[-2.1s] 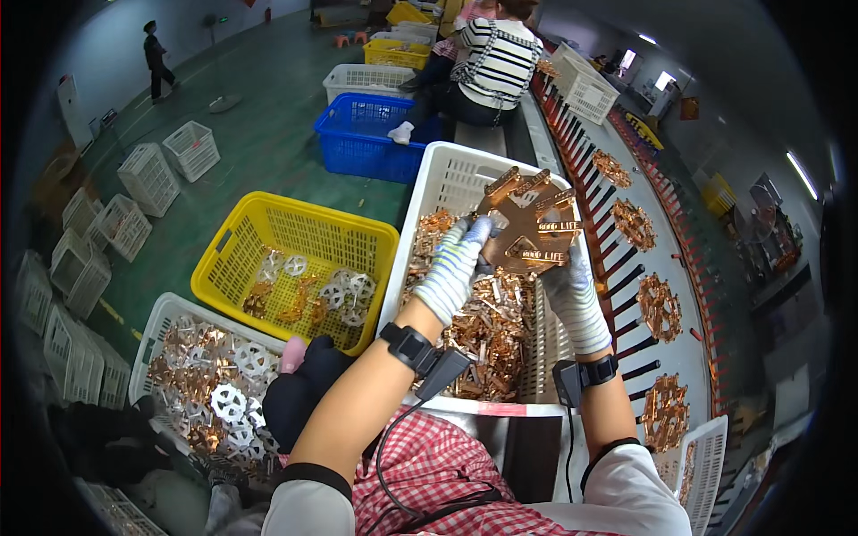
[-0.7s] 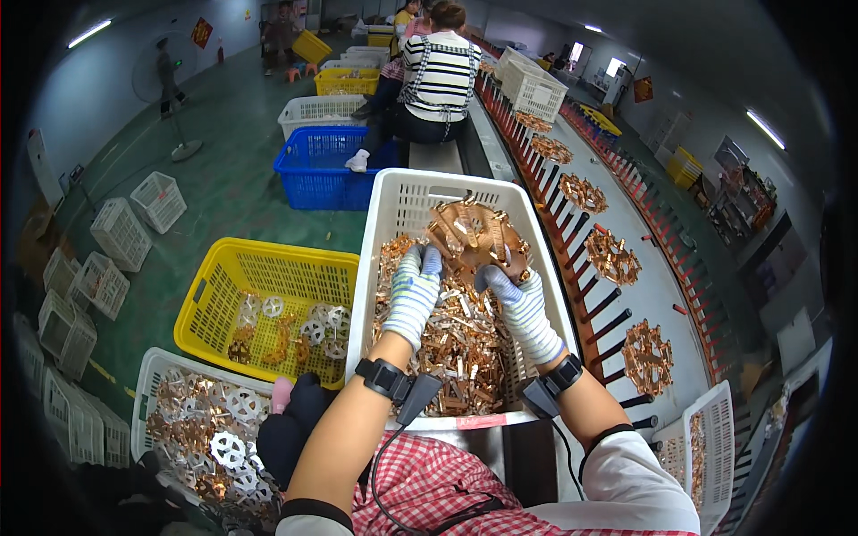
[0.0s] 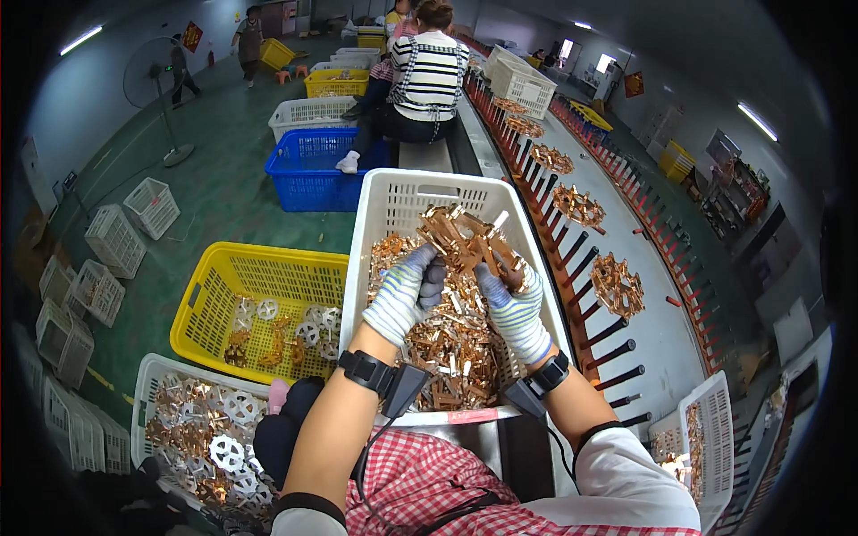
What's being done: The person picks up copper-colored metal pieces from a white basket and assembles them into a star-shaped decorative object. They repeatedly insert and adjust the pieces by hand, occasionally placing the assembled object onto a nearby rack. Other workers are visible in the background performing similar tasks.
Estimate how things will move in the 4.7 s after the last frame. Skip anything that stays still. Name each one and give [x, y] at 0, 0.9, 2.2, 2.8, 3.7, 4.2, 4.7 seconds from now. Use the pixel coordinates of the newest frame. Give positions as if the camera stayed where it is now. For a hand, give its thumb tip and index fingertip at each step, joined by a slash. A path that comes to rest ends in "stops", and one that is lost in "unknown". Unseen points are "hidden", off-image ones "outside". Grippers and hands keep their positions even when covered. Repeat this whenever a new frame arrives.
copper star-shaped disc holder: [472, 244] [504, 221] [457, 262] [458, 260] [495, 248] [549, 283] [218, 368]
left hand: [434, 247]/[434, 261] [418, 241]/[426, 256] [427, 241]/[426, 246] [444, 247]/[442, 255] [477, 231]/[473, 248] [506, 291]/[494, 296] [209, 396]/[201, 389]
right hand: [478, 269]/[482, 251] [509, 242]/[509, 228] [467, 273]/[464, 261] [464, 279]/[466, 260] [502, 261]/[499, 242] [589, 290]/[563, 285] [664, 356]/[648, 346]

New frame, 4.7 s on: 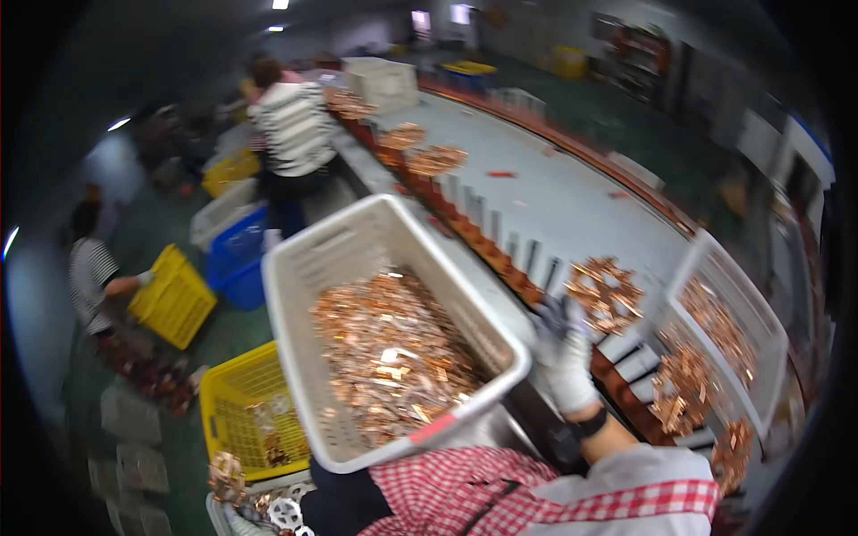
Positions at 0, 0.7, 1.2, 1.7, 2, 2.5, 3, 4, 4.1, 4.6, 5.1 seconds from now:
copper star-shaped disc holder: [603, 295] [339, 274] [305, 303] [301, 341] [303, 330] [326, 289] [317, 320] [323, 304] [320, 297] [337, 309] [328, 292]
left hand: [227, 499]/[226, 496] [191, 477]/[194, 455] [259, 314]/[260, 301] [265, 332]/[278, 334] [262, 333]/[274, 333] [257, 336]/[273, 344] [288, 328]/[294, 329] [311, 319]/[323, 324] [303, 314]/[319, 322] [307, 313]/[302, 304] [300, 315]/[301, 316]
right hand: [578, 304]/[561, 297] [384, 281]/[378, 249] [325, 319]/[322, 298] [316, 353]/[302, 329] [325, 342]/[320, 327] [331, 300]/[335, 286] [329, 340]/[335, 337] [335, 322]/[326, 301] [330, 316]/[320, 290] [339, 302]/[336, 296] [339, 303]/[337, 302]

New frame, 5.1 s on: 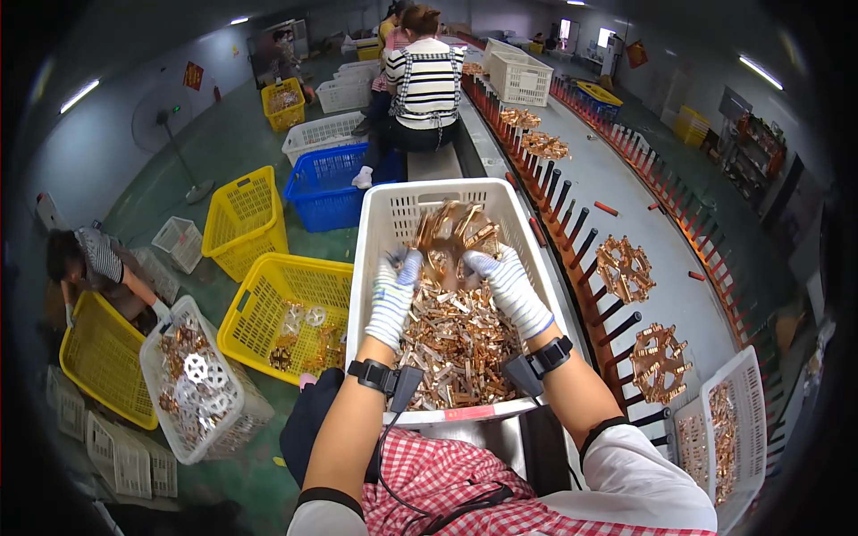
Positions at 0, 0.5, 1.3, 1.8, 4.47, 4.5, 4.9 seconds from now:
copper star-shaped disc holder: [456, 243] [420, 268] [424, 266] [428, 265] [247, 460] [247, 460] hidden
copper star-shaped disc holder: hidden hidden hidden [667, 456] [446, 239] [449, 239] [427, 249]
left hand: [413, 252]/[408, 254] [392, 258]/[399, 273] [404, 255]/[415, 267] [419, 262]/[421, 267] [383, 217]/[391, 215] [392, 214]/[400, 213] [387, 229]/[398, 248]
right hand: [471, 256]/[465, 255] [446, 266]/[446, 258] [455, 265]/[459, 251] [449, 264]/[454, 255] [474, 254]/[468, 242] [471, 258]/[465, 246] [451, 276]/[448, 262]

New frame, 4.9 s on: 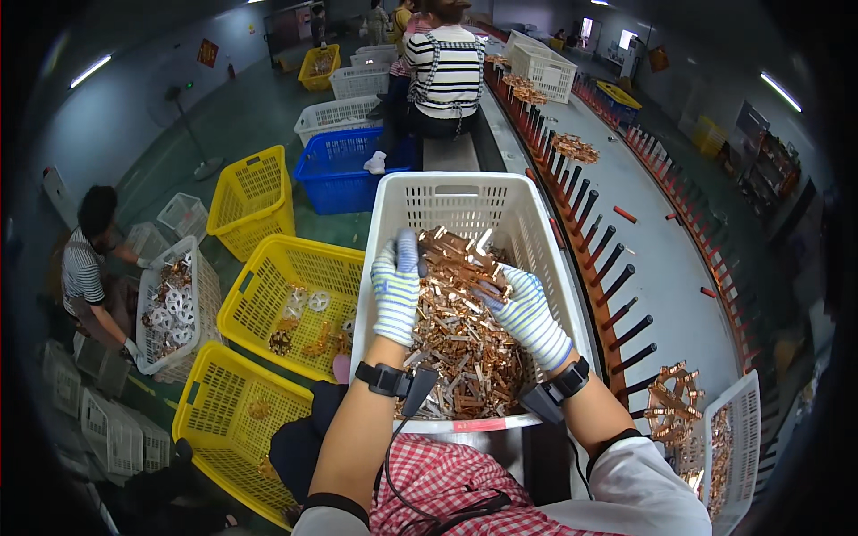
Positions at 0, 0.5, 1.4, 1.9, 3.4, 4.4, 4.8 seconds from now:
copper star-shaped disc holder: [463, 264] [432, 270] [479, 208] [474, 231] [505, 238] [475, 236] [478, 243]
left hand: [410, 230]/[420, 252] [407, 241]/[407, 252] [440, 239]/[445, 256] [426, 210]/[431, 237] [462, 238]/[449, 241] [437, 217]/[434, 223] [445, 226]/[447, 241]
right hand: [478, 289]/[475, 272] [457, 294]/[460, 270] [496, 243]/[497, 223] [489, 264]/[488, 239] [518, 256]/[519, 238] [489, 257]/[491, 252] [483, 266]/[489, 242]

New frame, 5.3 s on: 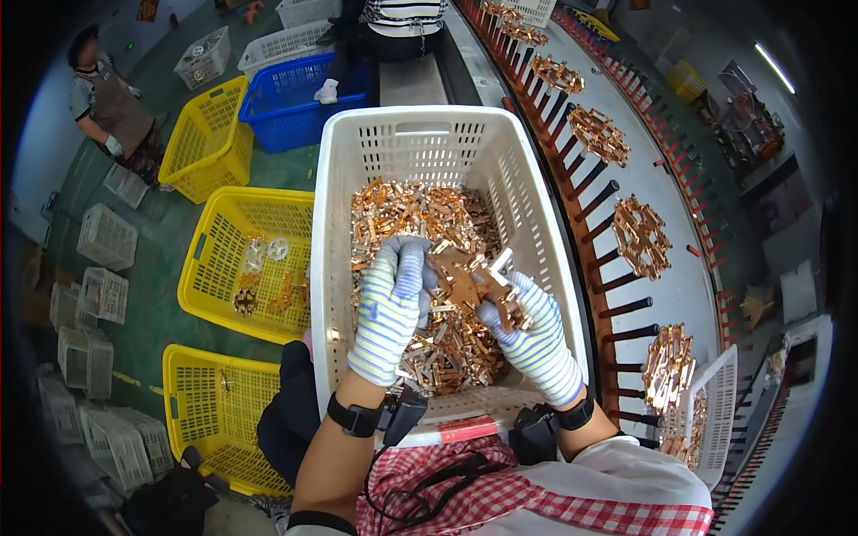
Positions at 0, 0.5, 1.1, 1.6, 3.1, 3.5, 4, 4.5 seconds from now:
copper star-shaped disc holder: [477, 285] [469, 293] [477, 306] [499, 268] [510, 296] [283, 335] hidden hidden
copper star-shaped disc holder: hidden hidden hidden hidden [696, 394] [696, 394] [754, 315] [680, 400]
left hand: [416, 244]/[426, 248] [423, 257]/[431, 277] [446, 273]/[444, 277] [460, 290]/[456, 296] [448, 295]/[425, 272] [268, 396]/[241, 360] [247, 494]/[241, 490] [348, 513]/[331, 432]
right hand: [483, 313]/[489, 277] [471, 318]/[481, 295] [474, 322]/[477, 289] [502, 292]/[505, 288] [575, 324]/[547, 294] [674, 325]/[652, 311] [710, 320]/[707, 303] [646, 382]/[648, 337]

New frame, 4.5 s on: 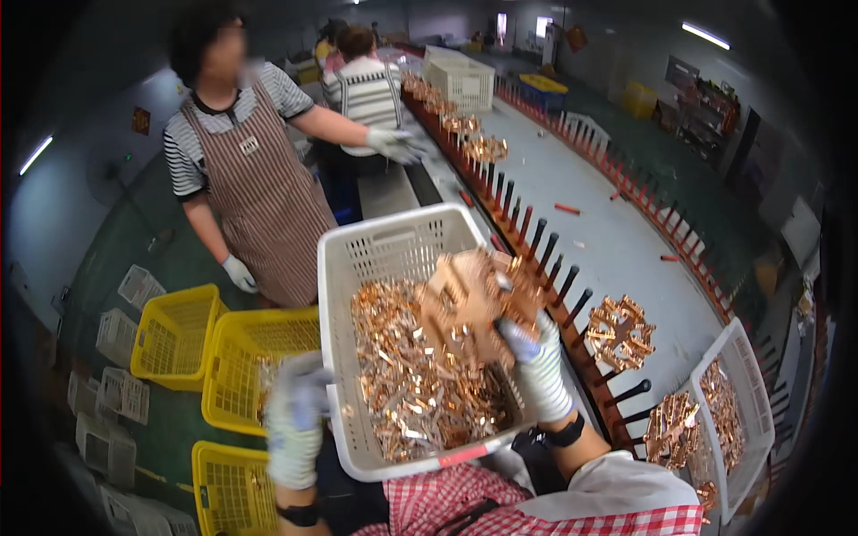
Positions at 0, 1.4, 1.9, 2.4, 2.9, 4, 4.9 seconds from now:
copper star-shaped disc holder: [479, 306] [419, 304] [413, 299] [413, 306] [417, 297] [433, 290] [401, 263]
left hand: [311, 384]/[313, 362] [376, 288]/[388, 309] [375, 285]/[386, 296] [387, 293]/[378, 294] [389, 296]/[397, 303] [395, 309]/[397, 313] [379, 288]/[390, 297]
right hand: [504, 324]/[505, 300] [433, 328]/[440, 316] [440, 326]/[429, 295] [436, 329]/[422, 299] [443, 323]/[436, 300] [474, 309]/[474, 294] [439, 309]/[441, 281]

